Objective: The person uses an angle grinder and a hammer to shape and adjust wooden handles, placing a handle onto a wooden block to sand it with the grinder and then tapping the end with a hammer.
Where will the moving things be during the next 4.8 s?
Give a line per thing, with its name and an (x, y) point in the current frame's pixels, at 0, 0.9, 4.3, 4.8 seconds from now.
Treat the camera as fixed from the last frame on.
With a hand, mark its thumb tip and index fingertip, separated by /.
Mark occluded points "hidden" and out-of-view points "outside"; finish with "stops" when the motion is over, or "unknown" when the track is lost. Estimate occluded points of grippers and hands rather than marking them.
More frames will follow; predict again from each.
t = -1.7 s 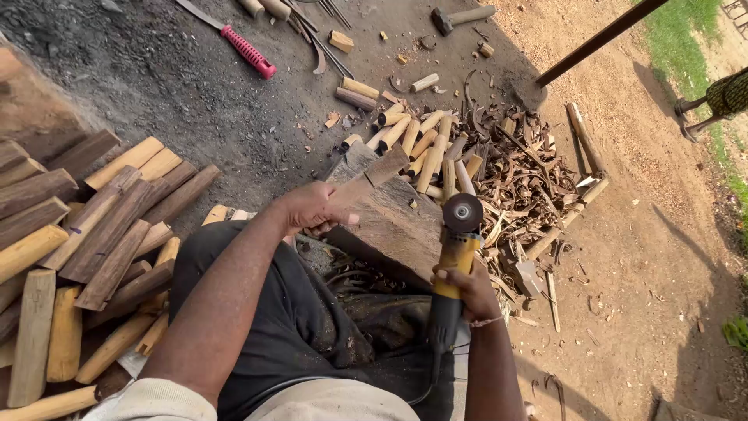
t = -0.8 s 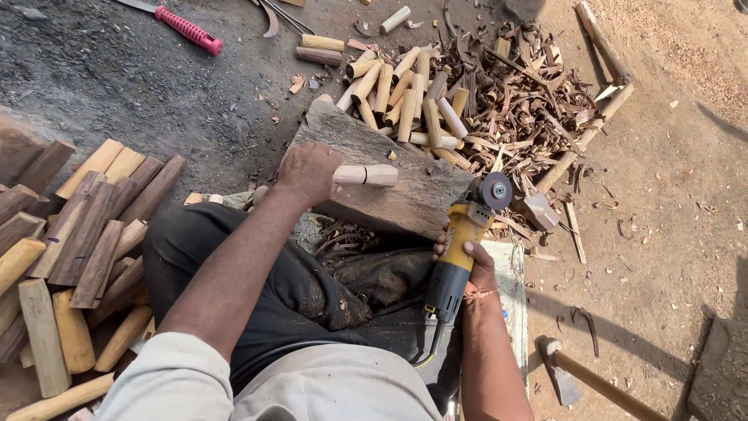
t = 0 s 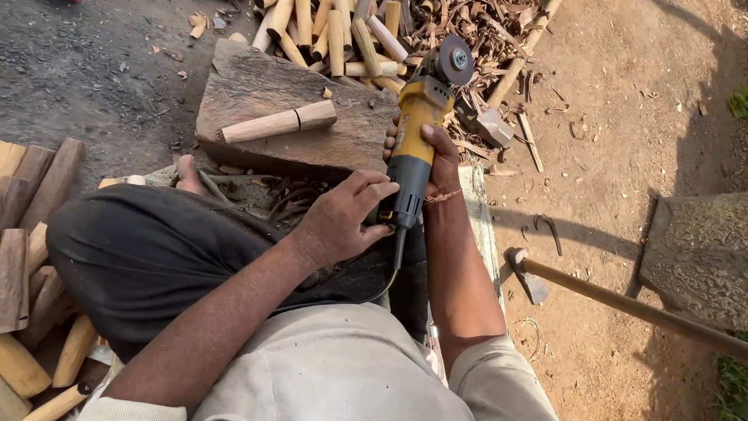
yellow and black angle grinder: (420, 126) (212, 132) hidden hidden
pale wooden handle with a cut groove: (271, 123) (271, 123) (271, 123) (308, 128)
long-handled adze hammer: (619, 304) hidden (415, 217) (409, 230)
left hand: (386, 235)/(394, 186) (278, 220)/(215, 151) unknown
right hand: (425, 130)/(398, 118) (214, 195)/(224, 118) (413, 242)/(404, 221) (397, 250)/(411, 194)

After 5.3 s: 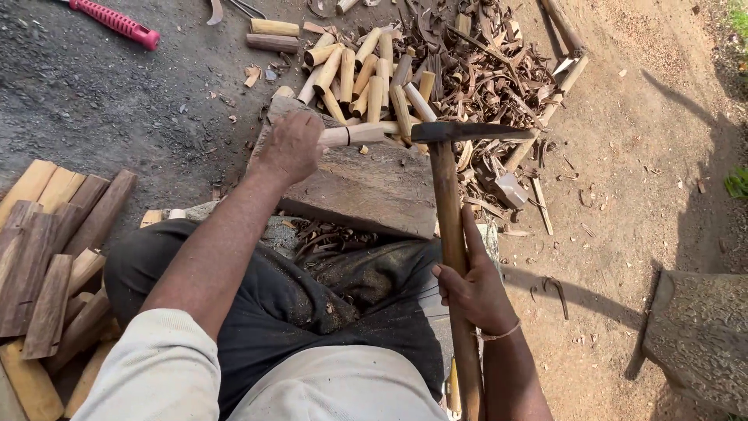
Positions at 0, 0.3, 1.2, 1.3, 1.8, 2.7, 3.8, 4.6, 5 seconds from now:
pale wooden handle with a cut groove: (339, 137) (359, 150) (370, 156) (365, 149) (370, 154) (355, 141) (261, 142) (265, 134) (261, 140)
long-handled adze hammer: (452, 240) (503, 214) (427, 212) (460, 193) (683, 266) (410, 261) (390, 134) (356, 168) (332, 183)
left hand: (319, 148)/(315, 134) (348, 160)/(342, 146) (359, 165)/(353, 145) (355, 166)/(355, 146) (359, 153)/(351, 158) (340, 136)/(364, 145) (247, 125)/(238, 120) (246, 120)/(219, 109) (236, 116)/(228, 117)
right hand: (435, 271)/(468, 207) (472, 250)/(528, 182) (414, 231)/(431, 176) (440, 214)/(471, 159) (725, 183)/(706, 193) (407, 301)/(416, 256) (341, 210)/(353, 121) (342, 205)/(340, 143) (329, 214)/(323, 155)

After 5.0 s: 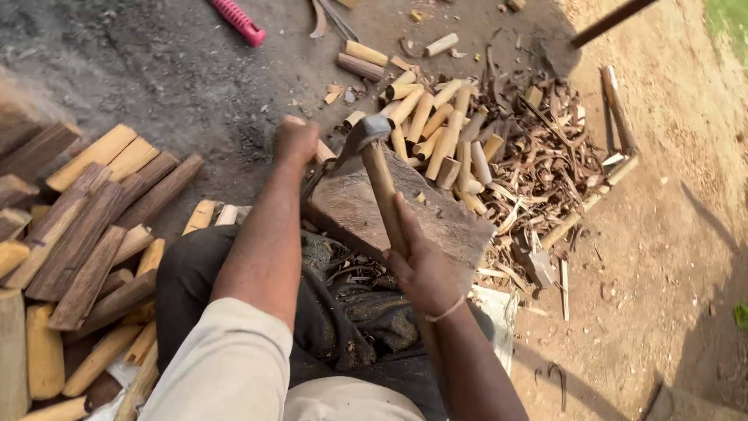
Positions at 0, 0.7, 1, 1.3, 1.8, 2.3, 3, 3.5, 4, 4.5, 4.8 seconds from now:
pale wooden handle with a cut groove: (317, 147) (435, 135) stops
long-handled adze hammer: (395, 222) (518, 283) outside outside outside hidden hidden hidden outside stops
left hand: (312, 127)/(302, 123) (557, 280)/(606, 236) (384, 406)/(401, 365) (307, 381)/(313, 344) (338, 376)/(344, 332) outside outside outside (76, 357)/(37, 344) outside/(491, 373) (586, 408)/(570, 336)
right hand: (392, 258)/(404, 199) (436, 285)/(454, 245) (615, 384)/(618, 362) outside outside (414, 299)/(425, 271) (440, 310)/(455, 267) (435, 336)/(449, 291) (446, 367)/(468, 318) outside (480, 416)/(518, 368)

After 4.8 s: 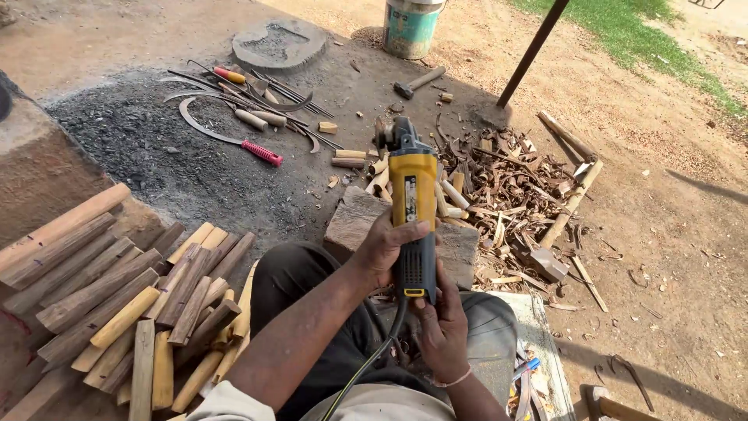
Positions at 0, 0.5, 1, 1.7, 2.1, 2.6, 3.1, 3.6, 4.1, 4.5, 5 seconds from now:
yellow and black angle grinder: (413, 205) (385, 229) (427, 267) (463, 284) (465, 288) (460, 289) (430, 248) (402, 258) stops
brown rough wooden handle blank: hidden hidden hidden (179, 280) (234, 177) (357, 252) stops
left hand: (423, 225)/(430, 213) (409, 259)/(400, 246) (411, 319)/(413, 279) (194, 260)/(190, 260) (231, 177)/(211, 151) (340, 265)/(337, 253) (344, 264)/(338, 253) (353, 266)/(342, 252) stops
right hand: (419, 301)/(437, 264) (400, 259)/(408, 245) (439, 276)/(431, 268) (465, 288)/(454, 277) (461, 294)/(449, 288) (455, 299)/(446, 292) (431, 276)/(440, 249) (409, 283)/(420, 258) stops

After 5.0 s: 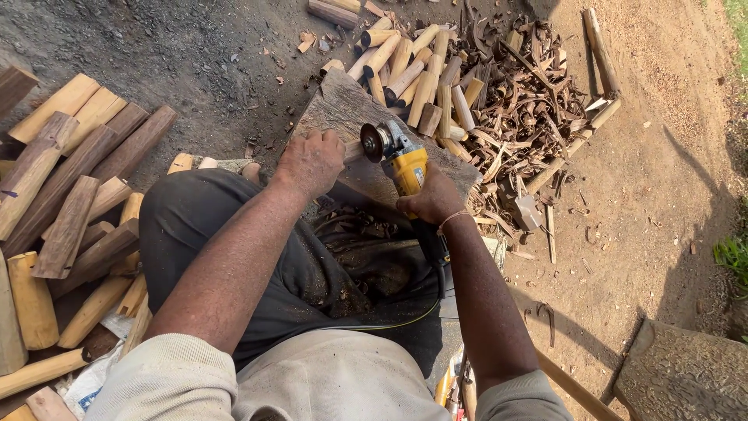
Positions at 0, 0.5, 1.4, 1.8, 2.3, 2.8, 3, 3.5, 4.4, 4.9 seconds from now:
yellow and black angle grinder: (408, 178) (407, 176) (413, 166) (393, 149) (390, 147) (388, 144) (388, 144) (387, 145) (409, 166) (392, 153)
brown rough wooden handle blank: (348, 151) (349, 150) (321, 119) stops
left hand: (332, 163)/(325, 149) (339, 166)/(327, 151) (320, 136)/(298, 118) (316, 142)/(299, 127) (317, 143)/(301, 123) (318, 142)/(299, 126) (317, 140)/(298, 126) (317, 138)/(297, 124) (320, 125)/(306, 114) (322, 132)/(297, 121)
right hand: (401, 207)/(425, 172) (400, 207)/(429, 172) (401, 191)/(419, 163) (385, 178)/(404, 151) (381, 177)/(404, 146) (379, 176)/(405, 144) (380, 178)/(406, 142) (379, 177)/(407, 141) (394, 193)/(415, 162) (383, 181)/(400, 153)

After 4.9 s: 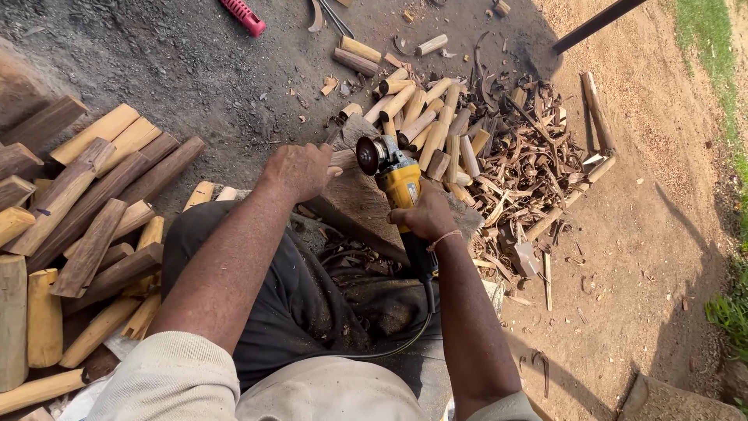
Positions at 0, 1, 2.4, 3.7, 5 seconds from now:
left hand: (338, 170)/(314, 159) (338, 172)/(318, 163) (329, 152)/(315, 157) (334, 156)/(315, 158) (344, 172)/(319, 158)

